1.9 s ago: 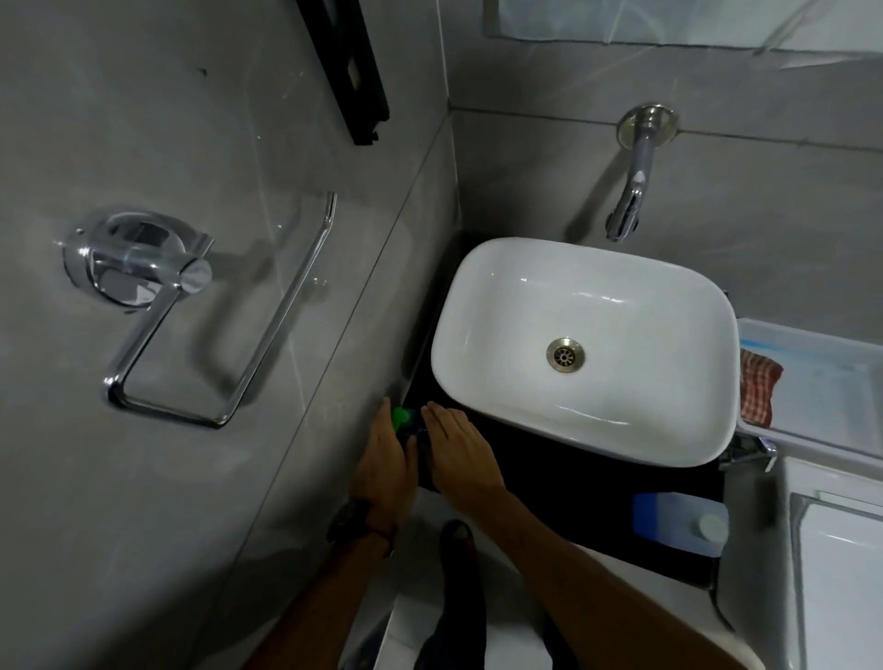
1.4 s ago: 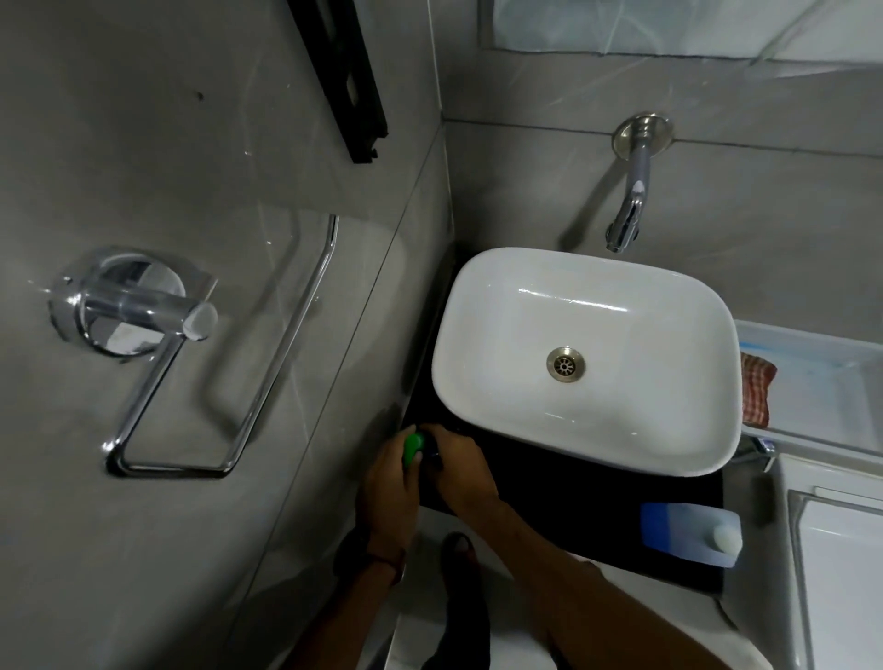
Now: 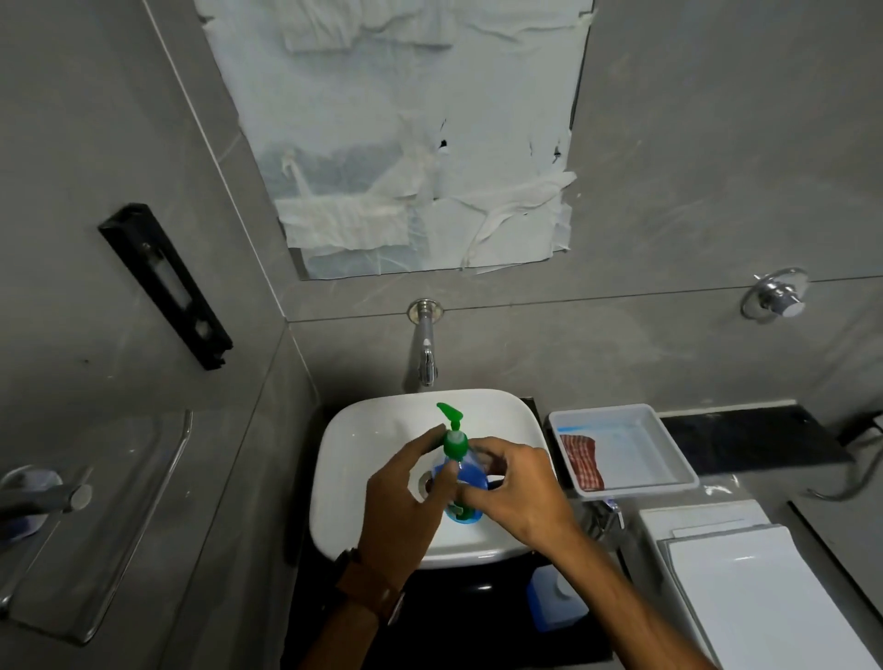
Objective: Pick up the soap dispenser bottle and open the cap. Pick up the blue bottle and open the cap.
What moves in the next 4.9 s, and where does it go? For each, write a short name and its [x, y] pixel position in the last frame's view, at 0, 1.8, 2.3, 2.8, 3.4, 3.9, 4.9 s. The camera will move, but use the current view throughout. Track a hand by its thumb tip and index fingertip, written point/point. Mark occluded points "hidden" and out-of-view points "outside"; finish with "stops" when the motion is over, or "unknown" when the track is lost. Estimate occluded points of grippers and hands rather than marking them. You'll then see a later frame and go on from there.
small clear soap dispenser bottle: [465, 488] [436, 608] [426, 606] stops
green pump head: [454, 432] [346, 597] [350, 596] [357, 604] stops
blue rectangular refill bottle: [557, 598] [557, 598] [557, 598] [557, 598] [558, 595] [564, 527] [539, 326]
white screw cap: [566, 586] [566, 586] [566, 586] [566, 586] [567, 583] [573, 491] [559, 234]
left hand: [458, 461]/[441, 428] [354, 580]/[363, 607] [361, 586]/[358, 609] outside [535, 601]/[537, 579] [535, 512]/[536, 483] [515, 260]/[526, 227]
right hand: [452, 487]/[462, 446] [427, 637]/[426, 592] [431, 647]/[436, 587] outside/[523, 660] [567, 624]/[558, 562] [570, 555]/[572, 492] [539, 351]/[558, 283]

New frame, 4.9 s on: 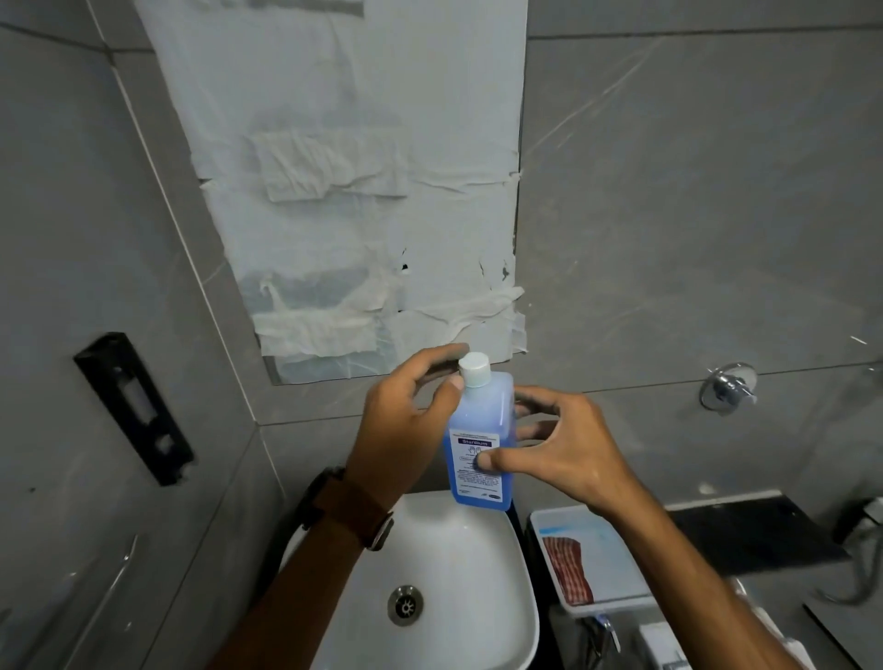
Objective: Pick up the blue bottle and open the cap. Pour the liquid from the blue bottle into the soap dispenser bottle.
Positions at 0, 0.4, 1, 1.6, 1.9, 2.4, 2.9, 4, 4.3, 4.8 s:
small clear soap dispenser bottle: outside outside outside outside outside outside outside [409, 592] [407, 581] [413, 579]
blue rectangular refill bottle: [480, 439] [470, 446] [491, 609] outside outside outside outside [486, 517] [483, 495] [482, 486]
white screw cap: [475, 367] [461, 372] [350, 614] outside outside outside hidden outside stops
left hand: [451, 381]/[460, 350] [471, 382]/[461, 347] [372, 621]/[358, 595] outside outside outside outside [418, 596]/[403, 538] [415, 581]/[402, 525] [419, 577]/[410, 526]
right hand: [481, 464]/[495, 398] [470, 467]/[489, 401] [497, 653]/[504, 567] outside outside outside outside [500, 558]/[493, 489] [503, 530]/[487, 466] [505, 515]/[486, 462]

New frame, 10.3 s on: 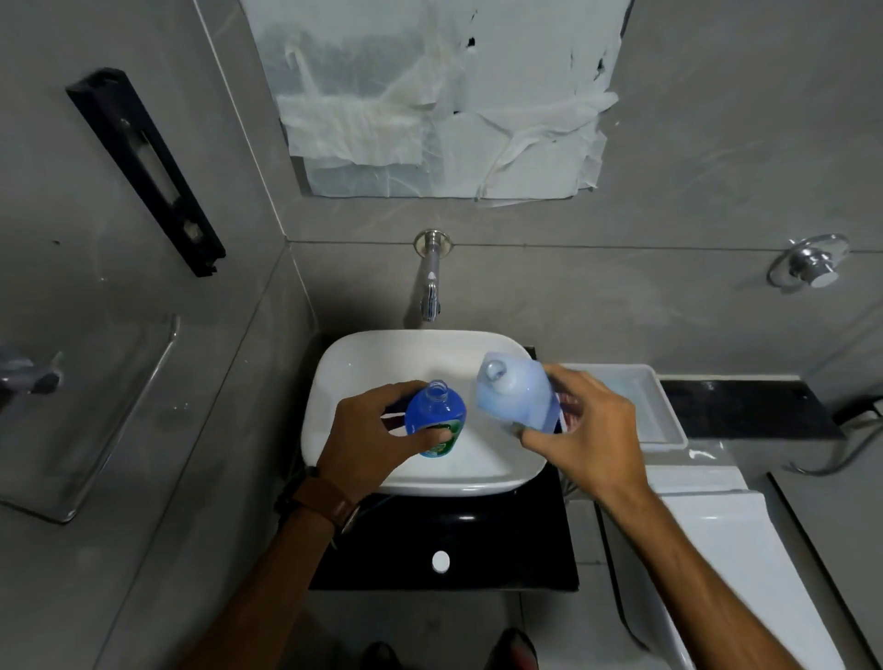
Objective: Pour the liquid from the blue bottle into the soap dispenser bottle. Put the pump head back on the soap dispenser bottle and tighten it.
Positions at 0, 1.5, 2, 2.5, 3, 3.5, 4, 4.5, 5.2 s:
small clear soap dispenser bottle: [436, 417] [380, 532] [386, 531] [388, 535] [438, 503] [469, 458] [454, 458] [444, 439] [430, 438]
green pump head: hidden hidden [338, 521] [338, 520] [312, 494] [375, 452] [419, 435] [443, 410] [420, 401]
blue rectangular refill bottle: [517, 392] [532, 530] [542, 525] stops
left hand: [445, 436]/[432, 387] [388, 557]/[384, 516] [339, 537]/[345, 511] [342, 534]/[342, 512] [330, 516]/[320, 485] [390, 477]/[385, 435] [432, 449]/[428, 415] [418, 420]/[416, 399] [432, 430]/[421, 390]
right hand: [518, 434]/[535, 371] [541, 569]/[550, 512] [489, 602]/[492, 587] [379, 556]/[383, 516] [418, 525]/[438, 496] [445, 476]/[469, 440] [433, 472]/[447, 430] [420, 456]/[447, 410] [411, 450]/[431, 407]

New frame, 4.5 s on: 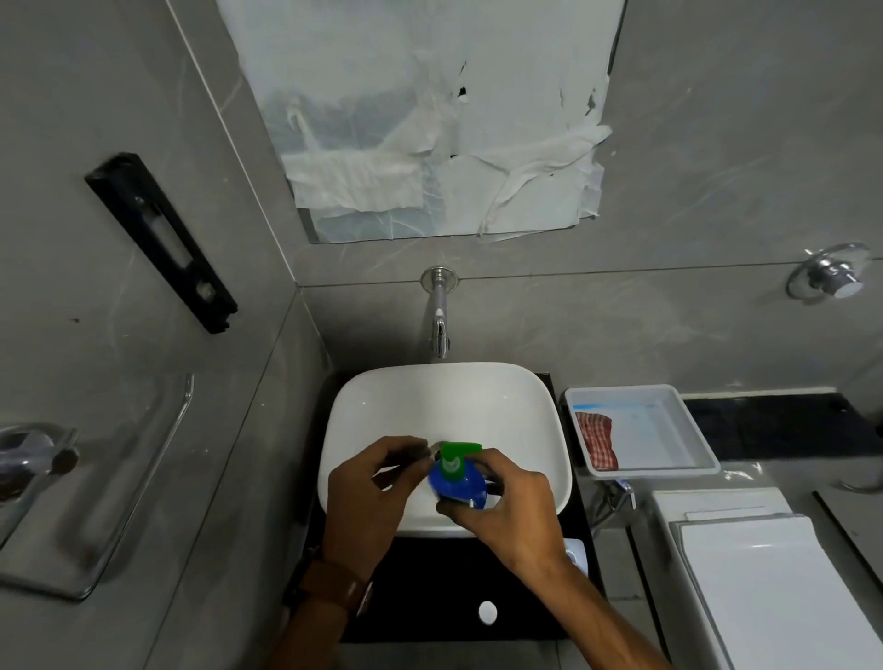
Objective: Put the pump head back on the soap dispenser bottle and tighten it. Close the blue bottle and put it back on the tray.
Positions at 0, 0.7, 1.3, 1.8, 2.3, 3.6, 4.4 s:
small clear soap dispenser bottle: [458, 483] [444, 483] [427, 487] [391, 501] [330, 559] [306, 569] [306, 569]
green pump head: [454, 457] [431, 449] [412, 460] [377, 477] [315, 551] [287, 564] [287, 564]
blue rectangular refill bottle: [575, 557] [575, 557] [575, 557] [575, 557] [575, 557] [575, 557] [555, 572]
white screw cap: [487, 612] [487, 612] [487, 612] [487, 612] [487, 612] [397, 629] [490, 613]
left hand: [430, 467]/[427, 445] [444, 479]/[431, 436] [437, 484]/[412, 446] [385, 498]/[365, 467] [311, 598]/[304, 578] [399, 630]/[400, 618] [501, 622]/[494, 601]
right hand: [434, 503]/[460, 452] [425, 498]/[443, 450] [406, 505]/[427, 452] [376, 520]/[390, 469] [311, 593]/[321, 547] [415, 589]/[410, 560] [563, 604]/[562, 538]

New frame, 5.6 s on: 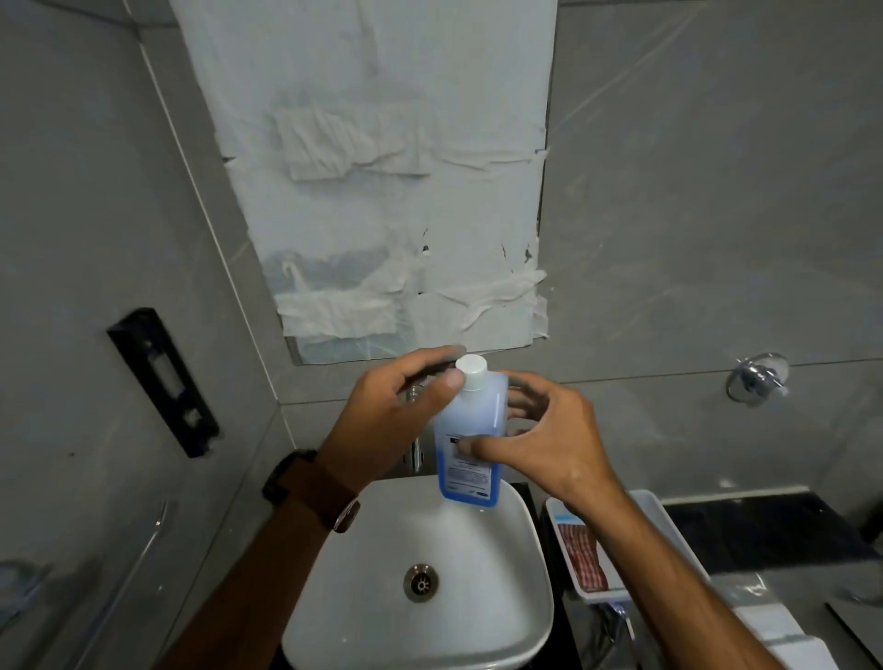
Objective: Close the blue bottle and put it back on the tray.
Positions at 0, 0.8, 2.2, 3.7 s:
blue rectangular refill bottle: [470, 437] [470, 452] outside [652, 496]
white screw cap: [472, 369] [468, 385] outside [657, 486]
left hand: [452, 376]/[464, 353] [467, 397]/[466, 364] outside [650, 501]/[642, 491]
right hand: [464, 449]/[486, 381] [466, 467]/[483, 394] outside [662, 515]/[660, 500]

